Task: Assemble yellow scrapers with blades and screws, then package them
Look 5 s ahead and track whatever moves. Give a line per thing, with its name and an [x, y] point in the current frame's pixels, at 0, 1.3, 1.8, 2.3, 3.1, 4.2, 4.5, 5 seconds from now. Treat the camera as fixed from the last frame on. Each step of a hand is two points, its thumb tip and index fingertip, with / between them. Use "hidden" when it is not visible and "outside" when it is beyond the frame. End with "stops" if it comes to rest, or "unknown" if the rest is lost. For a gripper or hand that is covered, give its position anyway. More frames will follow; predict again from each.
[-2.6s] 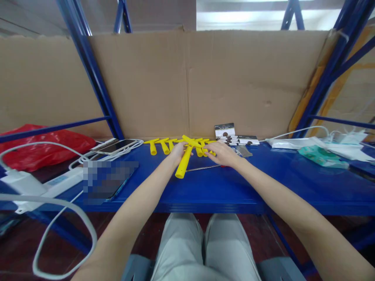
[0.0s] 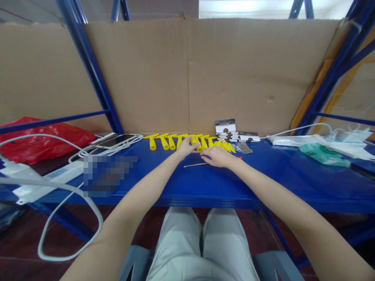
yellow scraper handle: [193, 141] [192, 144] [192, 144] [192, 144] [191, 140] [174, 122] [177, 128] [184, 137]
red-handled screwdriver: [205, 164] [205, 164] [205, 164] [205, 164] [205, 164] [214, 162] [217, 162] [250, 159]
left hand: [200, 144]/[196, 136] [155, 151]/[143, 140] [137, 162]/[127, 153] [151, 154]/[142, 144] [200, 149]/[195, 144] [184, 130]/[177, 128] [183, 129]/[180, 129] [188, 133]/[185, 130]
right hand: [203, 157]/[200, 157] [209, 152]/[209, 154] [210, 152]/[210, 155] [211, 151]/[210, 154] [222, 143]/[220, 145] [221, 160]/[218, 157] [224, 164]/[223, 163] [259, 159]/[255, 159]

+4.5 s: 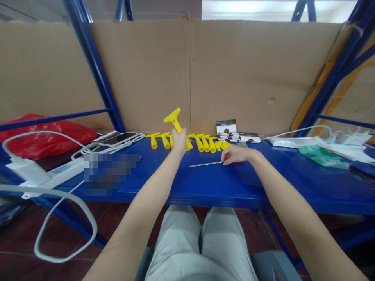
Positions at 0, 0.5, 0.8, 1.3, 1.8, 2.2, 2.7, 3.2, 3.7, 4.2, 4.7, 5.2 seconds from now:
yellow scraper handle: [178, 128] [185, 137] [190, 149] [187, 156] [188, 154] [190, 158] stops
red-handled screwdriver: [217, 162] [250, 159] stops
metal scraper blade: [245, 148] [245, 148] [245, 148] [244, 148] [244, 148] [244, 148] [244, 148] [242, 147] [242, 146] [231, 147] [216, 148] [213, 153]
left hand: [185, 129]/[181, 129] [189, 133]/[186, 129] [197, 138]/[196, 138] [198, 150]/[193, 154] [199, 156]/[195, 154] [202, 161]/[198, 159] [205, 164]/[200, 161] [205, 165]/[202, 162] [205, 165]/[202, 161] [205, 165]/[202, 161] [205, 163]/[202, 161] [205, 161]/[201, 159]
right hand: [224, 164]/[223, 164] [258, 160]/[255, 159] [255, 157]/[250, 157] [243, 149]/[238, 148] [243, 148]/[239, 147] [247, 147]/[243, 147] [244, 147]/[247, 150] [241, 151]/[245, 149] [242, 151]/[246, 146] unknown

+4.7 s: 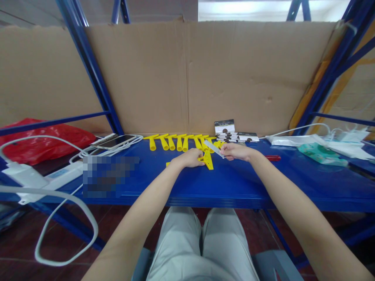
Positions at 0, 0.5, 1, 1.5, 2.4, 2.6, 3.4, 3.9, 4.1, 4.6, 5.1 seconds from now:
metal scraper blade: [214, 148] [212, 153] [214, 154] [213, 152] [210, 150] [209, 149] [216, 155] [216, 154] [213, 158] stops
left hand: [204, 164]/[201, 161] [204, 161]/[200, 159] [204, 161]/[201, 157] [204, 158]/[201, 156] [204, 154]/[202, 151] [203, 154]/[204, 147] [208, 157]/[215, 152] [208, 157]/[214, 152] [206, 160]/[213, 156] stops
right hand: [218, 154]/[223, 151] [215, 159]/[220, 157] [216, 160]/[219, 162] [211, 155]/[217, 159] [209, 154]/[215, 154] [208, 153]/[214, 154] [212, 148]/[215, 149] [216, 145]/[217, 148] [227, 144]/[226, 145] [225, 149]/[230, 149] [226, 151]/[229, 150]

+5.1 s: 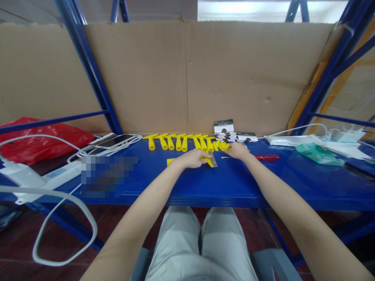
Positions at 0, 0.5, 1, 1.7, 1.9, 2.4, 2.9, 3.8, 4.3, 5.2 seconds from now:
metal scraper blade: [213, 160] [213, 160] [214, 160] [214, 160] [214, 159] [214, 159] [214, 158] [216, 161] [217, 160] [220, 155]
yellow scraper clamp plate: [226, 147] [228, 148] [228, 148] [227, 146] [229, 142] [232, 138] [224, 148] [213, 157] [213, 158] [216, 154]
right hand: [225, 151]/[228, 149] [228, 153]/[228, 151] [226, 152]/[230, 153] [230, 150]/[232, 147] [233, 144]/[234, 143] [237, 130]/[234, 130] [221, 146]/[221, 145] [207, 151]/[208, 145] [209, 153]/[207, 147] [211, 148]/[218, 149]

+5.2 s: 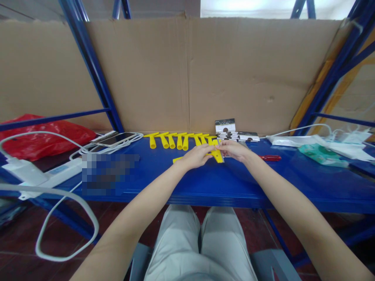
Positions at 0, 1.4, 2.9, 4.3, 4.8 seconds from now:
yellow scraper clamp plate: [217, 153] [214, 155] [215, 160] stops
left hand: [211, 156]/[216, 152] [208, 157]/[214, 151] [210, 162]/[216, 159] stops
right hand: [212, 148]/[219, 148] [226, 148]/[226, 149] [236, 148]/[234, 150] stops

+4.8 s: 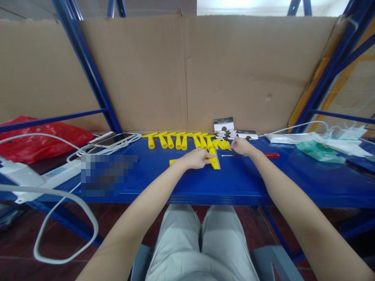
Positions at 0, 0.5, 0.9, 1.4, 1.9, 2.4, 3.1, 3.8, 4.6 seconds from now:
yellow scraper handle: [194, 162] [194, 161] [195, 161] [195, 162] [195, 161] [195, 162] [194, 157] [192, 155] [187, 154]
metal scraper blade: [218, 160] [219, 161] [219, 162] [219, 163] [220, 163] [220, 163] [217, 152] [216, 147] [198, 129]
yellow scraper clamp plate: [214, 160] [215, 161] [216, 161] [216, 162] [216, 163] [217, 163] [213, 152] [212, 148] [197, 134]
small metal screw: [232, 148] [214, 151] [213, 152] [214, 152] [214, 152] hidden hidden hidden hidden
left hand: [210, 162]/[215, 159] [210, 162]/[216, 159] [211, 162]/[216, 161] [211, 163]/[216, 162] [211, 163]/[217, 163] [211, 163]/[217, 162] [209, 154]/[213, 152] [205, 152]/[210, 140] [201, 140]/[197, 139]
right hand: [233, 148]/[230, 149] [214, 149]/[215, 150] [215, 151]/[215, 152] [215, 151]/[216, 153] [216, 151]/[216, 153] [215, 151]/[216, 149] [213, 152]/[214, 151] [209, 151]/[209, 150] [213, 143]/[214, 144]

